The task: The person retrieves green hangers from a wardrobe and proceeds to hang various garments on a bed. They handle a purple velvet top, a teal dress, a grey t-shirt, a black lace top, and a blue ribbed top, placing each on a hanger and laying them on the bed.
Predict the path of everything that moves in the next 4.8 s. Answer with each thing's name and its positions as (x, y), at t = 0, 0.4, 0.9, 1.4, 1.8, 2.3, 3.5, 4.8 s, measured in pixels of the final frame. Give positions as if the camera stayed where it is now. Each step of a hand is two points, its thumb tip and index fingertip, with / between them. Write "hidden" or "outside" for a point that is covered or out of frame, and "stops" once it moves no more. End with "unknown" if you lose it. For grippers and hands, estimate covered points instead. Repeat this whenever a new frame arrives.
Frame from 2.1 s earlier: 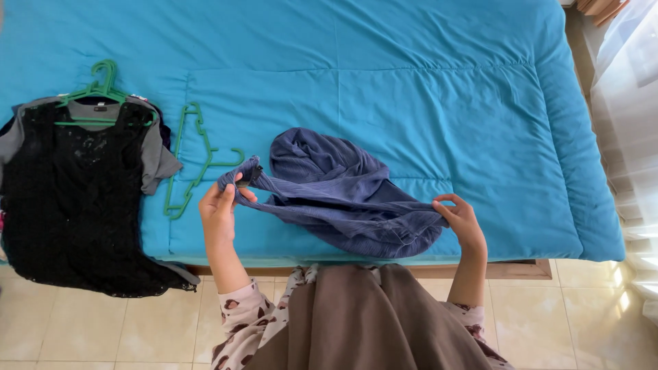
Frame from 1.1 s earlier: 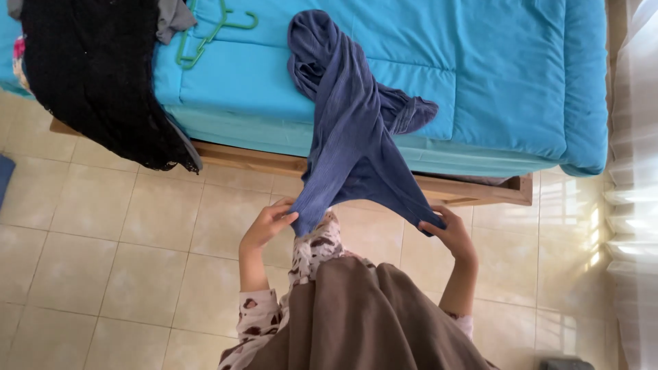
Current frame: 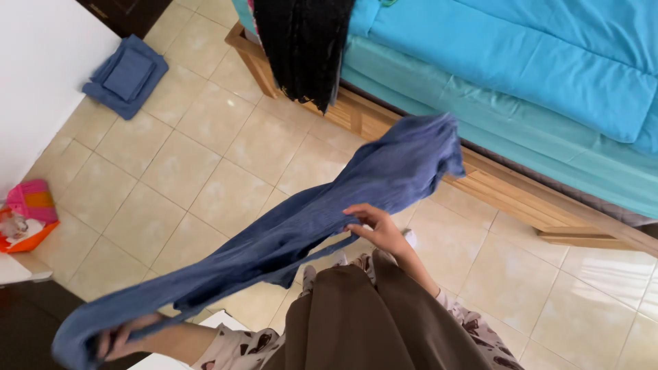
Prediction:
blue ribbed sleeveless top: (293, 226) (318, 216) (359, 215) (380, 216) (379, 233) (384, 243) (384, 239) (385, 231)
left hand: (120, 325)/(116, 315) (263, 192)/(265, 177) (305, 188)/(298, 157) (308, 179)/(312, 166) (339, 256)/(323, 229) (338, 241)/(338, 221) (372, 244)/(361, 223) (359, 196)/(364, 186)
right hand: (352, 226)/(348, 209) (425, 180)/(423, 164) (456, 180)/(471, 155) (481, 181)/(491, 167) (448, 256)/(453, 235) (443, 246)/(451, 233) (395, 245)/(397, 236) (440, 203)/(447, 194)

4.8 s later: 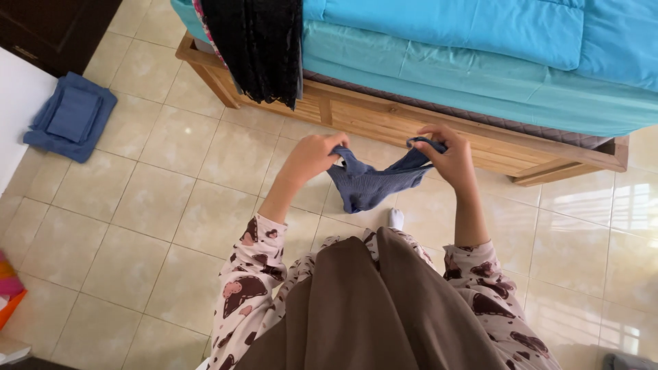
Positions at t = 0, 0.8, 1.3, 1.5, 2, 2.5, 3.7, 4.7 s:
blue ribbed sleeveless top: (372, 183) (510, 83) outside outside (458, 48) (456, 34) (456, 55) (471, 25)
left hand: (341, 154)/(344, 143) (453, 27)/outside outside outside outside outside outside outside
right hand: (418, 143)/(423, 133) (636, 53)/outside outside outside (502, 7)/outside (481, 15)/outside outside (537, 2)/(532, 2)

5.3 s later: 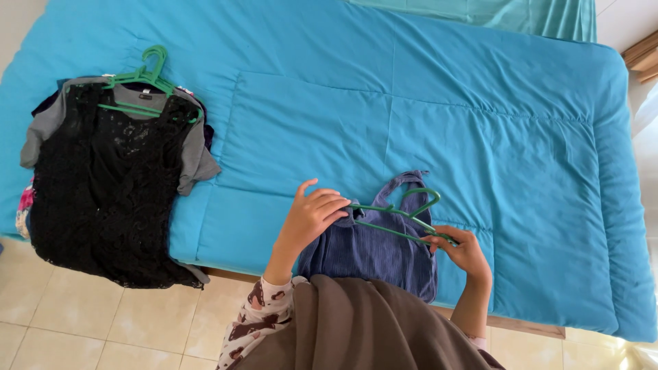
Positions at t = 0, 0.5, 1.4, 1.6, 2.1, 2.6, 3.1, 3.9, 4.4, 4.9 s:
blue ribbed sleeveless top: (372, 250) (373, 245) (370, 248) (368, 251) (354, 271) (328, 319) outside (109, 352) (42, 263) (131, 208)
green plastic hanger: (396, 218) (374, 208) (372, 203) (374, 208) (349, 242) (283, 328) outside outside outside (96, 105)
left hand: (347, 215)/(347, 202) (333, 206)/(326, 201) (327, 204)/(323, 199) (329, 208)/(326, 203) (318, 231)/(313, 226) (276, 270)/(267, 264) outside/(144, 356) (140, 346)/(140, 316) (96, 323)/(114, 304) (115, 269)/(123, 265)
right hand: (433, 238)/(430, 231) (446, 192)/(420, 199) (430, 213)/(430, 198) (412, 224)/(417, 211) (399, 248)/(398, 232) (364, 298)/(365, 275) outside outside/(139, 363) (101, 204)/(104, 196) (184, 107)/(199, 104)

